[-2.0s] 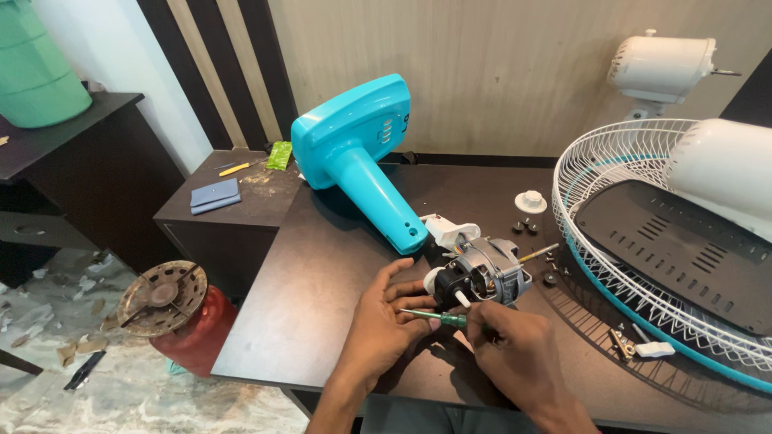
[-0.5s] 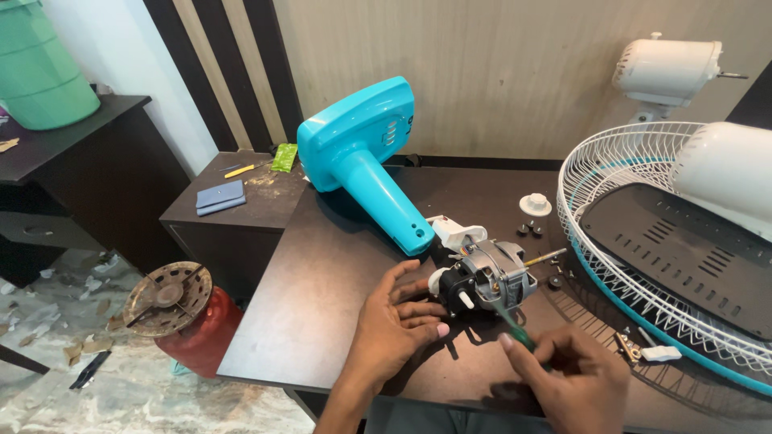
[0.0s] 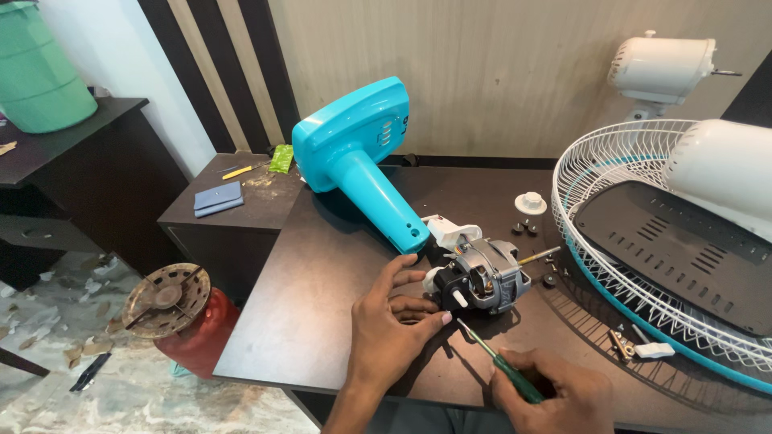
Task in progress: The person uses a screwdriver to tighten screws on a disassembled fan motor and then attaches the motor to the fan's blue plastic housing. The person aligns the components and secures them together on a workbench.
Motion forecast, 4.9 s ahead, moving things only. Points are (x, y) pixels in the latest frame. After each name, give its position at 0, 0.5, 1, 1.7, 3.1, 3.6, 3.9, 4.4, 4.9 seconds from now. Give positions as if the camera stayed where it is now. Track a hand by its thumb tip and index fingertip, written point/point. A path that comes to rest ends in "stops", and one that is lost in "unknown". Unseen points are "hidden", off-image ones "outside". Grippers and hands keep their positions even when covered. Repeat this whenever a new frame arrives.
green-handled screwdriver: (499, 360) (487, 360) (487, 360) (483, 354) (466, 342) (475, 353) (470, 339) (486, 354) (472, 339)
left hand: (446, 317)/(413, 256) (441, 319)/(411, 262) (440, 319)/(410, 261) (437, 317)/(414, 259) (442, 322)/(417, 260) (443, 326)/(420, 261) (445, 326)/(422, 261) (446, 332)/(425, 265) (447, 333)/(425, 265)
right hand: (497, 373)/(505, 356) (481, 364)/(496, 351) (480, 365)/(493, 353) (474, 360)/(489, 346) (466, 355)/(473, 336) (466, 349)/(477, 350) (473, 340)/(478, 327) (479, 353)/(482, 334) (471, 337)/(474, 321)

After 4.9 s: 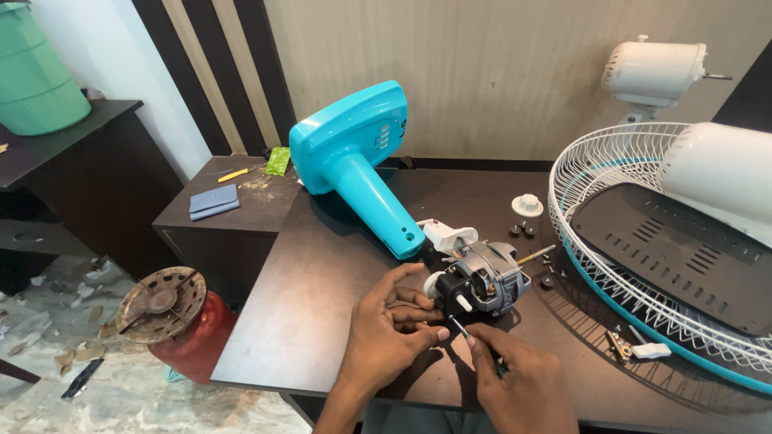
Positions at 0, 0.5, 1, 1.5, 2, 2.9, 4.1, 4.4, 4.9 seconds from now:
green-handled screwdriver: (470, 341) (485, 351) (485, 355) (468, 338) (486, 349) (473, 340) (486, 356) (468, 337) (474, 340)
left hand: (445, 335)/(423, 267) (446, 335)/(424, 267) (446, 337)/(425, 267) (448, 338)/(425, 268) (448, 339)/(425, 269) (450, 338)/(427, 269) (449, 349)/(442, 266) (447, 349)/(447, 267) (447, 354)/(451, 274)
right hand: (469, 339)/(472, 323) (476, 352)/(478, 331) (475, 346)/(479, 324) (476, 354)/(476, 344) (477, 356)/(486, 334) (475, 337)/(471, 334) (472, 349)/(483, 336) (477, 354)/(475, 329) (479, 339)/(480, 331)

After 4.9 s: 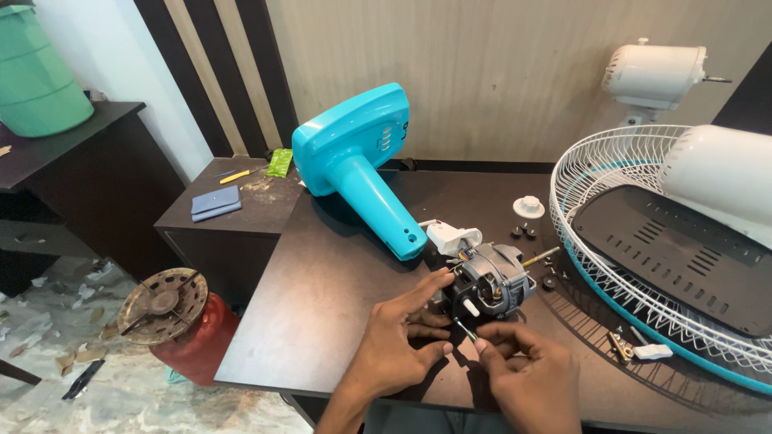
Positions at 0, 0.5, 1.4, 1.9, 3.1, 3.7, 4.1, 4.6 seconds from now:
green-handled screwdriver: (475, 341) (468, 340) (468, 343) (471, 338) hidden (589, 331) stops
blue plastic fan base housing: (353, 166) (353, 166) (353, 166) (353, 166) (353, 166) (353, 166) (337, 170) (320, 170)
left hand: (448, 354)/(452, 274) (442, 340)/(448, 274) (442, 341)/(448, 276) (448, 345)/(447, 272) (451, 326)/(447, 277) (367, 266)/(396, 203) (370, 250)/(386, 209) (377, 236)/(377, 201)
right hand: (480, 340)/(481, 332) (477, 346)/(473, 331) (476, 344)/(469, 333) (479, 339)/(476, 326) (462, 338)/(513, 235) (445, 315)/(496, 238) (455, 327)/(492, 245) (455, 337)/(491, 248)

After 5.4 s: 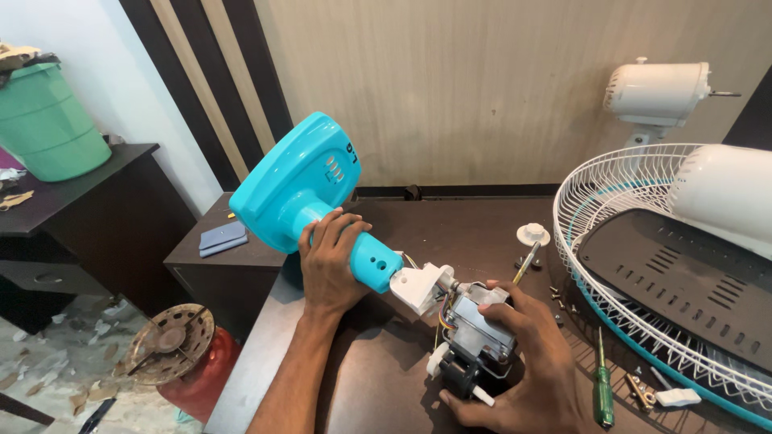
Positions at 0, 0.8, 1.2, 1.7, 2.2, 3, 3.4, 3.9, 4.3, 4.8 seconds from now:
metal fan motor with white bracket: (479, 330) (476, 333) (477, 332) (478, 331) (481, 333) (482, 327) (468, 320) (480, 337) (482, 336) (493, 316)
blue plastic fan base housing: (306, 209) (307, 214) (308, 215) (307, 215) (314, 223) (304, 232) (300, 235) (302, 232) (300, 233) (295, 246)
left hand: (392, 255)/(366, 228) (393, 264)/(372, 233) (391, 264)/(372, 234) (384, 258)/(371, 234) (402, 273)/(383, 244) (392, 279)/(387, 244) (391, 282)/(392, 246) (337, 274)/(333, 238) (233, 259)/(247, 266) (247, 238)/(269, 232)
right hand: (447, 394)/(485, 305) (443, 397)/(481, 309) (444, 394)/(486, 307) (444, 397)/(490, 303) (445, 401)/(497, 296) (462, 400)/(489, 271) (439, 349)/(449, 250) (389, 300)/(418, 265) (390, 304)/(422, 276) (392, 318)/(420, 284)

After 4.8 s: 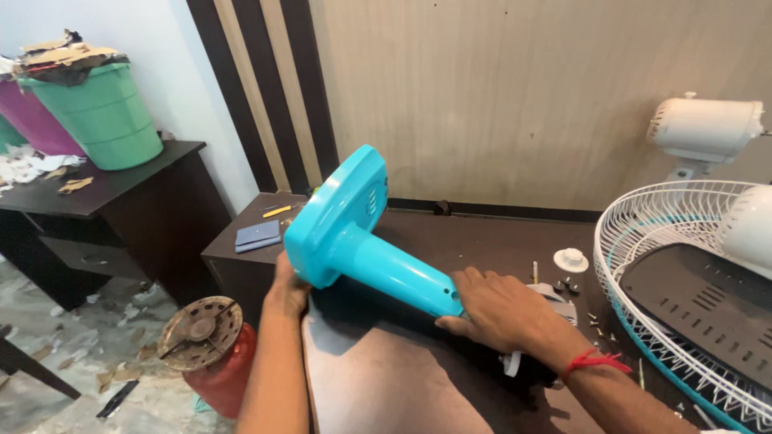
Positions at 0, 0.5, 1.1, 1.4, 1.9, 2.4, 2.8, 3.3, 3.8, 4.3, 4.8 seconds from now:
metal fan motor with white bracket: (540, 332) (543, 317) (580, 332) (590, 335) (592, 333) (586, 330) (581, 328) (582, 325) (583, 325) (590, 327) (595, 326)
blue plastic fan base housing: (346, 245) (333, 254) (347, 285) (355, 284) (364, 264) (368, 250) (358, 266) (352, 282) (360, 266) (367, 271) (354, 283)
left hand: (295, 233)/(314, 229) (284, 217)/(294, 219) (321, 243)/(332, 249) (334, 251)/(341, 244) (311, 217)/(327, 239) (316, 239)/(299, 235) (345, 249)/(343, 233) (334, 234)/(340, 227) (425, 354)/(424, 344) (479, 327)/(468, 314) (486, 329)/(473, 316)
right hand: (440, 324)/(467, 293) (445, 333)/(458, 288) (484, 356)/(493, 313) (492, 361)/(490, 308) (485, 351)/(499, 301) (477, 348)/(495, 301) (479, 367)/(490, 312) (487, 369)/(485, 304) (482, 358)/(486, 296) (517, 363)/(475, 275) (517, 338)/(504, 276)

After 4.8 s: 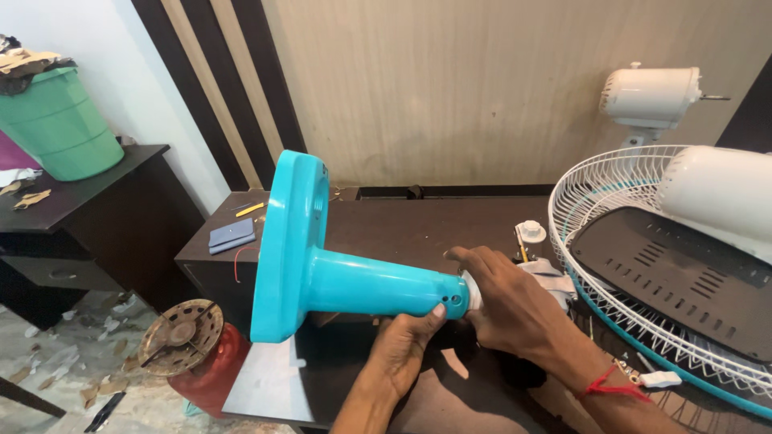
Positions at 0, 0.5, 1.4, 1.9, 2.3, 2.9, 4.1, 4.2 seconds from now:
metal fan motor with white bracket: (544, 292) (552, 297) (548, 311) stops
blue plastic fan base housing: (314, 275) (317, 264) (329, 256) stops
long brass bolt: (628, 373) (628, 373) (628, 373) (628, 373) (630, 368) (612, 349) (466, 287) (465, 287)
left hand: (445, 306)/(436, 295) (445, 282)/(439, 277) (452, 280)/(451, 274) stops
right hand: (472, 311)/(454, 253) (469, 313)/(469, 248) (659, 267)/(652, 262) (650, 407)/(650, 385) (643, 404)/(638, 384) (626, 386)/(628, 362) (478, 282)/(509, 249) (476, 280)/(508, 250)

